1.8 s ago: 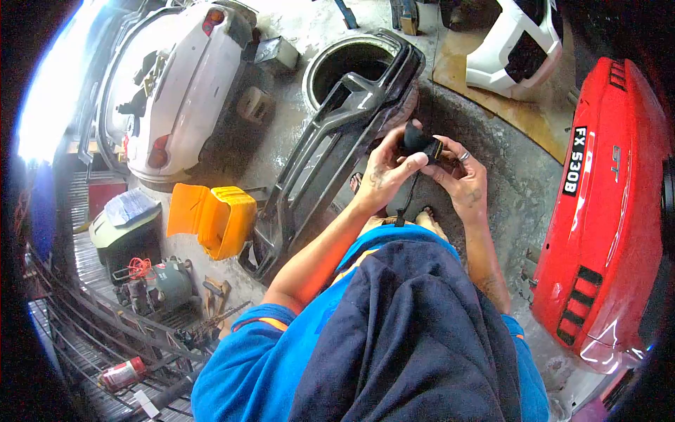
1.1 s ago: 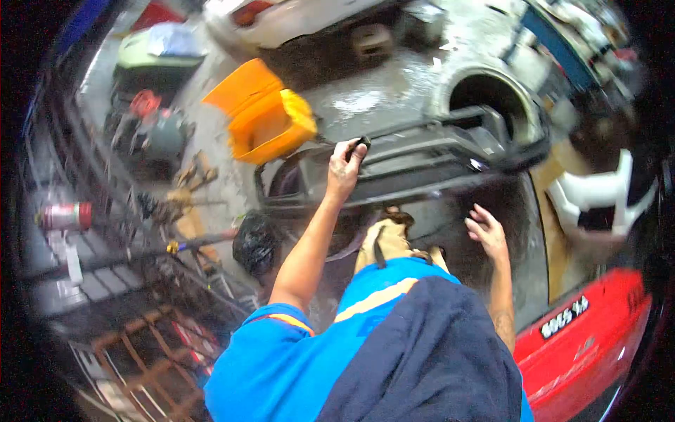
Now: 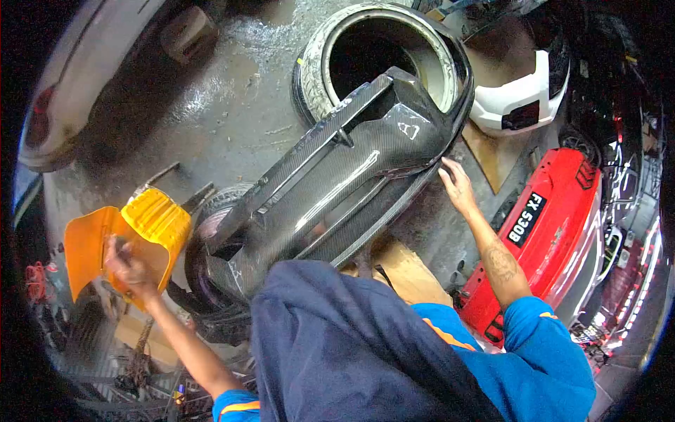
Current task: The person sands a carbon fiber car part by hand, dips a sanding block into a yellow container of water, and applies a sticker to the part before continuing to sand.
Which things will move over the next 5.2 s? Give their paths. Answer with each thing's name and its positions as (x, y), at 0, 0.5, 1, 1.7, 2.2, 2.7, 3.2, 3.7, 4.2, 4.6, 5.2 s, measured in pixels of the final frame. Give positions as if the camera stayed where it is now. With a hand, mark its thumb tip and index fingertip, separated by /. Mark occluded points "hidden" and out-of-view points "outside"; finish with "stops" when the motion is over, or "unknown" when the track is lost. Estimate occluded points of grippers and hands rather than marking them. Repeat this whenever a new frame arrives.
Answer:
black and yellow sanding block with sandpaper: (118, 248) (406, 161) (426, 144) (429, 142) (432, 142) (418, 117) (417, 129) (403, 111) (411, 122) (427, 131) (417, 125)
left hand: (130, 240)/(120, 234) (411, 166)/(410, 149) (428, 158)/(435, 141) (430, 156)/(438, 140) (435, 140)/(437, 130) (426, 121)/(422, 114) (419, 126)/(416, 116) (411, 116)/(409, 105) (418, 122)/(414, 115) (426, 130)/(424, 118) (427, 125)/(415, 122)
right hand: (439, 170)/(441, 158) (429, 150)/(425, 131) (446, 112)/(453, 98) (443, 113)/(448, 100) unknown

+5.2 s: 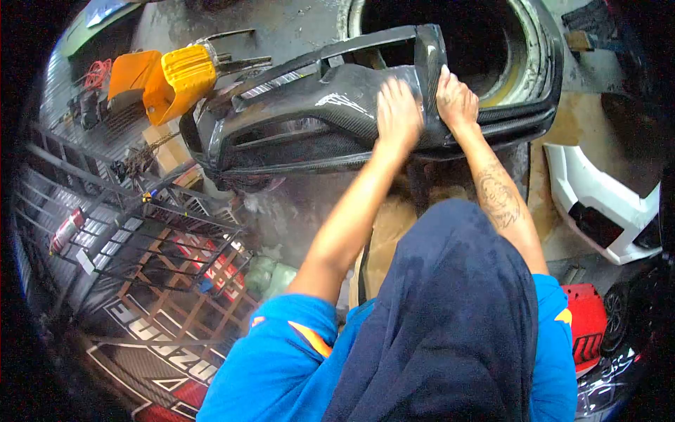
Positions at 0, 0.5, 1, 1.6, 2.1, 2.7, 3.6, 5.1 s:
black and yellow sanding block with sandpaper: (405, 97) (362, 103) (368, 116) (377, 124) (334, 82) (354, 76) (349, 104) (363, 65)
left hand: (421, 105)/(403, 92) (368, 103)/(357, 91) (374, 115)/(364, 96) (383, 127)/(371, 107) (357, 102)/(346, 87) (370, 84)/(360, 70) (360, 104)/(364, 91) (371, 76)/(366, 71)

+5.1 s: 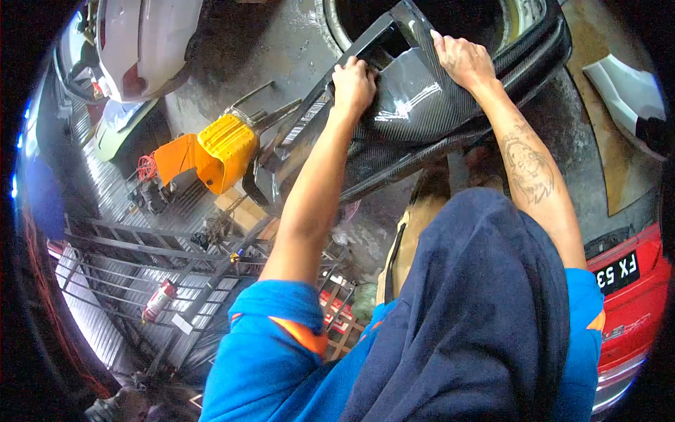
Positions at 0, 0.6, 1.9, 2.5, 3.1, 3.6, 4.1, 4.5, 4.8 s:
black and yellow sanding block with sandpaper: (365, 72) (386, 94) (379, 104) (372, 109) (381, 111) (376, 117) (462, 103) (471, 102) (454, 109)
left hand: (378, 78)/(371, 76) (394, 91)/(382, 87) (390, 100)/(377, 89) (381, 110)/(381, 95) (388, 123)/(393, 108) (394, 130)/(402, 114) (461, 121)/(469, 105) (472, 121)/(476, 107) (464, 117)/(469, 105)
right hand: (433, 34)/(448, 49) (432, 33)/(448, 46) (450, 38)/(446, 25) (455, 43)/(442, 25) (451, 49)/(445, 31) (492, 61)/(518, 51) (491, 78)/(535, 104) (490, 80)/(537, 101) (473, 134)/(507, 125)

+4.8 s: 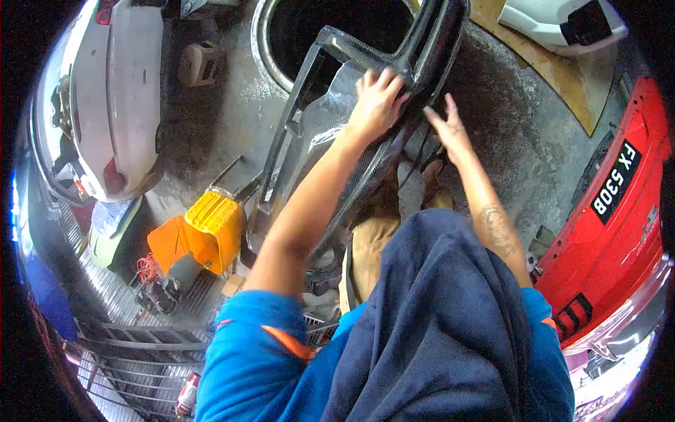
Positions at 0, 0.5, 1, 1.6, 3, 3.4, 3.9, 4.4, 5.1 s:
black and yellow sanding block with sandpaper: (392, 90) (411, 64) (384, 109) (398, 83) (337, 76) (365, 88) (336, 76) (339, 123) (349, 126)
left hand: (404, 93)/(403, 80) (419, 75)/(417, 63) (400, 110)/(398, 95) (408, 92)/(407, 78) (353, 70)/(345, 68) (365, 81)/(358, 76) (349, 74)/(342, 72) (346, 116)/(338, 109) (359, 119)/(348, 112)
right hand: (421, 107)/(449, 90) (396, 134)/(434, 103) (394, 134)/(430, 105) (394, 131)/(434, 104) (397, 129)/(437, 107) (397, 130)/(434, 108) (349, 59)/(364, 26) (341, 56)/(363, 41) (342, 55)/(366, 43)

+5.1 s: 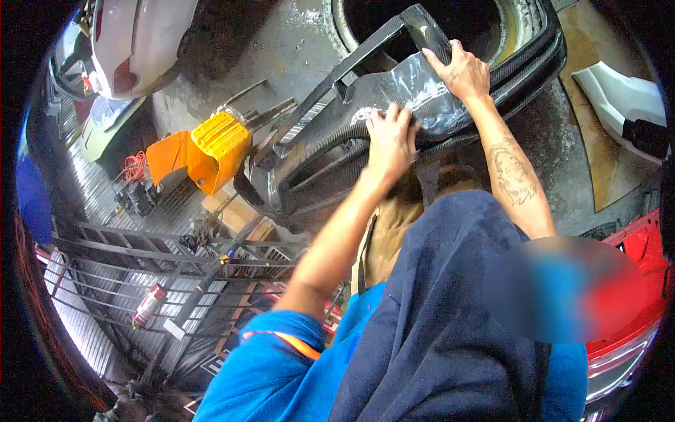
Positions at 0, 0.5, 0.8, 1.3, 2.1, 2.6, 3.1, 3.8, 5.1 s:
black and yellow sanding block with sandpaper: (402, 121) (383, 77) (380, 74) (396, 112) (374, 107) (413, 118) (400, 127) (368, 109) (208, 158)
left hand: (414, 119)/(406, 107) (394, 83)/(391, 75) (392, 75)/(387, 73) (403, 103)/(398, 96) (392, 111)/(382, 102) (413, 119)/(405, 111) (398, 122)/(387, 114) (378, 109)/(366, 104) (198, 151)/(201, 145)
right hand: (426, 49)/(453, 45) (427, 49)/(454, 46) (427, 49)/(453, 46) (426, 49)/(452, 46) (425, 50)/(452, 43) (424, 50)/(453, 43) (424, 50)/(453, 40) (425, 49)/(455, 39) (402, 57)/(423, 36)

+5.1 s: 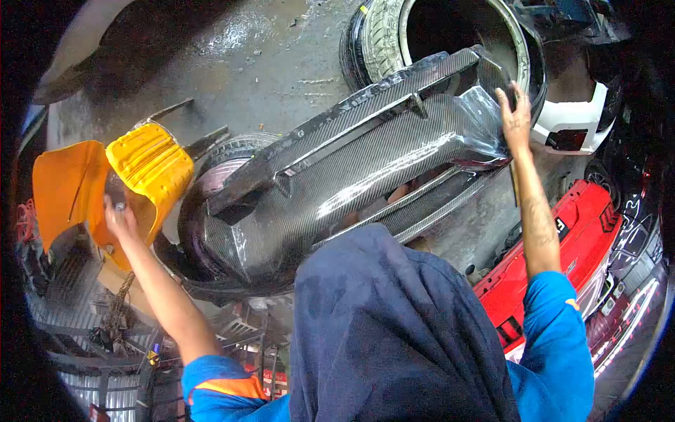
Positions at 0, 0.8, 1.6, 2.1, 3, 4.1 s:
black and yellow sanding block with sandpaper: (119, 207) (428, 186) (504, 180) (509, 208) (320, 211) (275, 226)
left hand: (105, 193)/(109, 183) (433, 202)/(433, 183) (501, 186)/(493, 157) (508, 222)/(498, 207) (334, 221)/(326, 213) (285, 239)/(278, 231)
right hand: (498, 90)/(513, 80) (439, 182)/(430, 170) (528, 192)/(521, 183) (517, 200)/(517, 193) (470, 254)/(472, 253) (469, 265)/(470, 264)

